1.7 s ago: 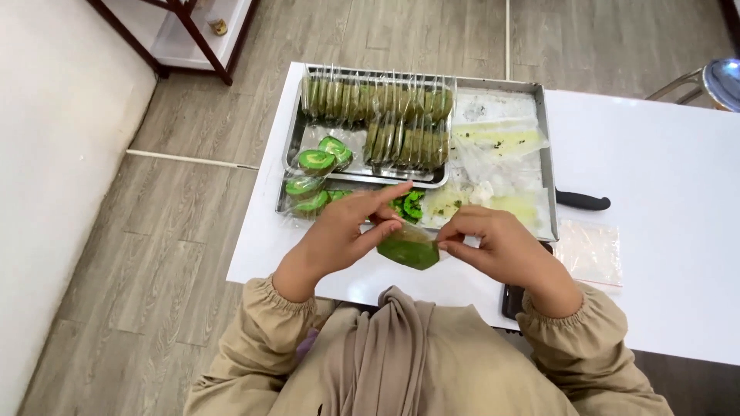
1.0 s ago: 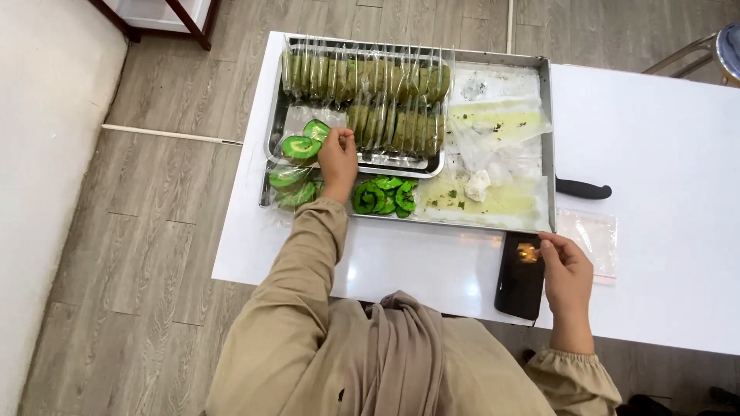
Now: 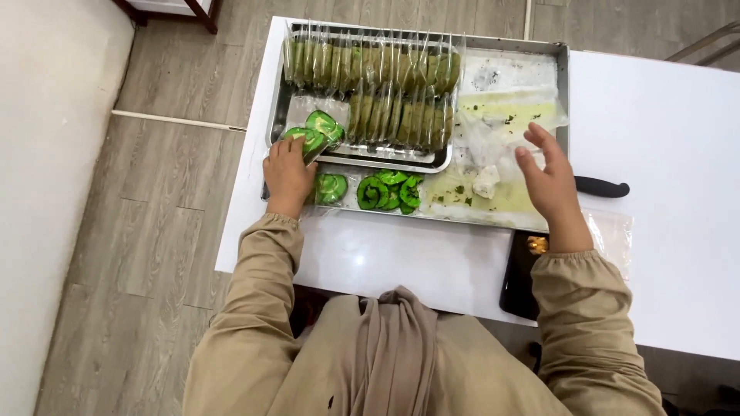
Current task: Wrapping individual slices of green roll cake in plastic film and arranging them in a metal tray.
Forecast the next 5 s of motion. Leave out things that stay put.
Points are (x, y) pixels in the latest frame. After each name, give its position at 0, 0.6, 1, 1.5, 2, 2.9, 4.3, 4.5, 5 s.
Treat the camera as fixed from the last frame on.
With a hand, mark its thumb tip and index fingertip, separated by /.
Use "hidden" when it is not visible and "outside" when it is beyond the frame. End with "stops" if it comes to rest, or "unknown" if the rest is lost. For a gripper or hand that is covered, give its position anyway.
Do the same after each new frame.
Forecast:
wrapped green roll cake slice: (304, 142) (366, 177) (406, 254) (392, 246) (395, 277) outside outside outside outside
left hand: (315, 166)/(303, 139) (355, 156)/(351, 160) (323, 214)/(331, 154) (310, 182)/(330, 168) (373, 261)/(376, 254) outside outside outside outside
right hand: (518, 149)/(530, 125) (458, 152)/(416, 177) (428, 208)/(421, 176) (448, 210)/(443, 212) (404, 273)/(408, 267) outside outside outside (37, 74)/(50, 75)

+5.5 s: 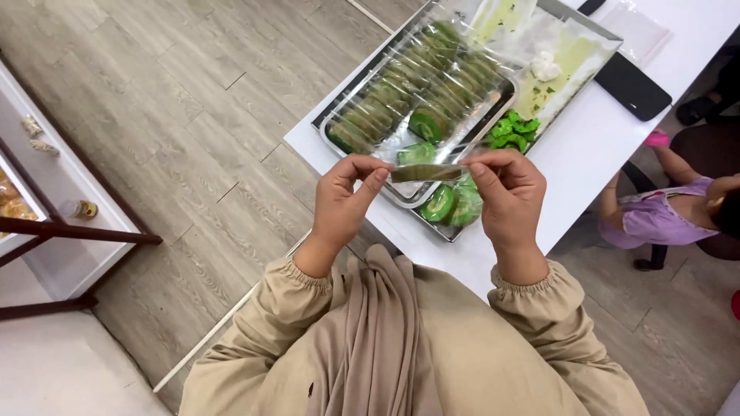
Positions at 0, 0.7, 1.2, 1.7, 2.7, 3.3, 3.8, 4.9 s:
wrapped green roll cake slice: (425, 173) (438, 182) (422, 166) (480, 179) (413, 131) (414, 122) (415, 114) (415, 114)
wrapped green roll cake slice: (416, 155) (416, 155) (416, 155) (420, 154) (355, 130) (382, 83) (349, 82) (305, 57)
left hand: (388, 169)/(388, 163) (410, 165)/(417, 162) (400, 151)/(407, 143) (398, 187)/(421, 167) (358, 115)/(359, 114) (371, 58)/(382, 61) (322, 24)/(349, 37) (314, 28)/(315, 22)
right hand: (470, 161)/(471, 159) (480, 185)/(482, 174) (454, 173)/(451, 167) (508, 186)/(503, 186) (436, 133)/(448, 126) (406, 98)/(377, 111) (377, 96)/(392, 79) (308, 28)/(304, 27)

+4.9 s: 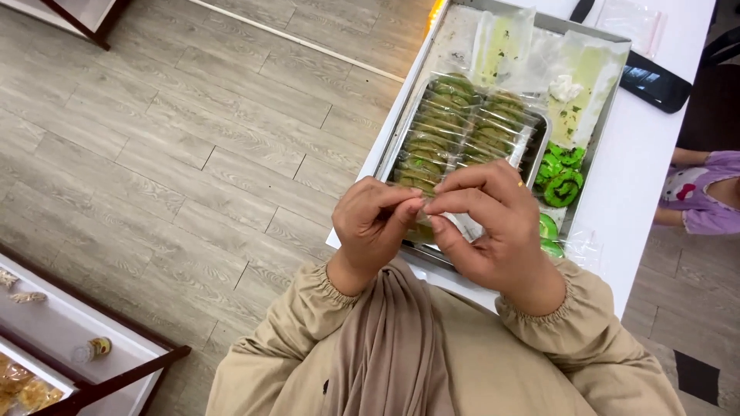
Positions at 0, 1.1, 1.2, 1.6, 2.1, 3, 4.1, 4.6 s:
wrapped green roll cake slice: (420, 229) (434, 191) (429, 186) (417, 134) (413, 152) (465, 165) (555, 205) (561, 210)
left hand: (423, 197)/(420, 187) (449, 173)/(431, 175) (447, 165)/(431, 170) (382, 126)/(384, 144) (374, 139)/(373, 152) (403, 130)/(414, 151) (493, 185)/(467, 144) (499, 196)/(517, 183)
right hand: (431, 210)/(427, 210) (444, 176)/(448, 181) (443, 166)/(452, 176) (546, 42)/(539, 56) outside/(526, 16) (504, 176)/(499, 149) (610, 180)/(617, 170) (633, 202)/(616, 201)

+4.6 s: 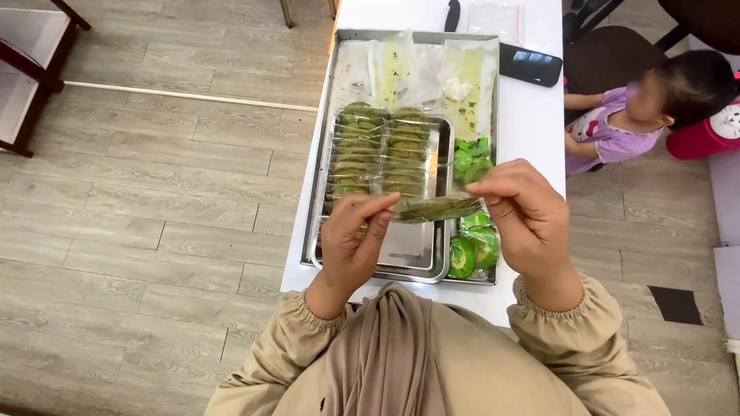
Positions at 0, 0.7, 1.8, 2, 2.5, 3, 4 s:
wrapped green roll cake slice: (438, 209) (419, 241) (400, 220) (400, 221) (407, 223) stops
wrapped green roll cake slice: (459, 257) (459, 257) (459, 257) (459, 257) (459, 257) (468, 258) (526, 275)
left hand: (387, 211)/(397, 196) (391, 232)/(394, 230) (385, 213)/(384, 229) (385, 214)/(386, 231) (434, 244)/(435, 261) (476, 244)/(472, 228) (497, 252)/(502, 232)
right hand: (485, 188)/(471, 191) (446, 232)/(446, 232) (429, 193)/(429, 194) (447, 191)/(448, 184) (538, 222)/(534, 215) (545, 261)/(545, 251) (549, 271)/(540, 252)

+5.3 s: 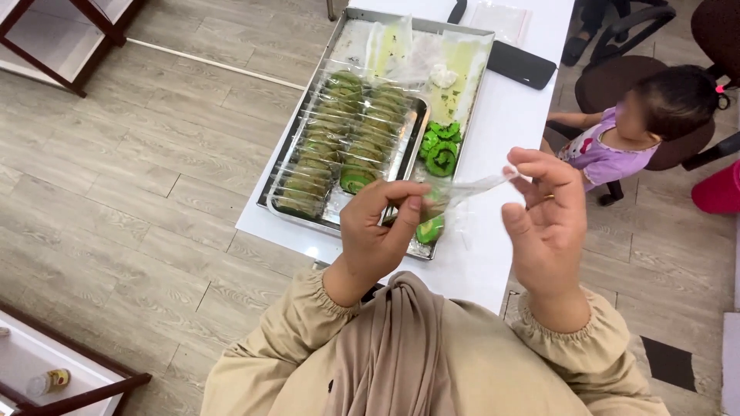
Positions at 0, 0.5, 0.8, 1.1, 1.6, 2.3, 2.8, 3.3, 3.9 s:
wrapped green roll cake slice: (425, 208) (418, 245) (412, 260) (397, 262) (395, 258) (395, 254) (399, 254) (396, 262) (382, 263)
left hand: (421, 195)/(428, 190) (423, 213)/(424, 209) (421, 233)/(416, 227) (420, 234)/(408, 226) (417, 235)/(403, 229) (422, 238)/(397, 233) (423, 238)/(397, 234) (424, 249)/(399, 237) (411, 245)/(391, 237)
right hand: (505, 201)/(526, 169) (433, 229)/(432, 228) (422, 252)/(429, 237) (422, 248)/(428, 256) (411, 244)/(408, 235) (418, 236)/(410, 234) (442, 227)/(435, 231) (419, 258)/(418, 250) (426, 227)/(416, 225)

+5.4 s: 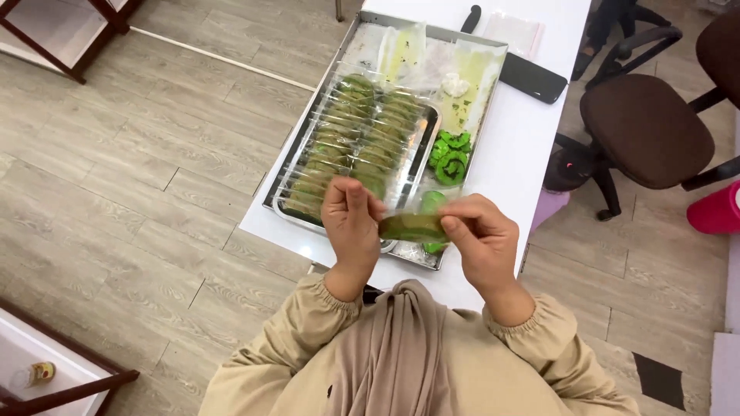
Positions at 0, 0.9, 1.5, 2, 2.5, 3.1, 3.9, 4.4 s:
wrapped green roll cake slice: (414, 228) (446, 223) (438, 230) (396, 219) (361, 196) stops
wrapped green roll cake slice: (435, 238) (435, 238) (435, 238) (435, 238) (435, 238) (435, 238) (391, 193) (385, 163)
left hand: (349, 184)/(364, 193) (402, 218)/(369, 192) (402, 230)/(401, 211) (371, 211)/(376, 205) (349, 191)/(347, 190) (367, 163)/(348, 171) (374, 141)/(389, 140) (353, 110)/(370, 116)
right hand: (443, 215)/(441, 208) (487, 199)/(503, 196) (470, 226)/(472, 210) (428, 217)/(430, 215) (385, 202)/(387, 202) (458, 243)/(496, 247) (413, 167)/(418, 172) (411, 132)/(420, 137)

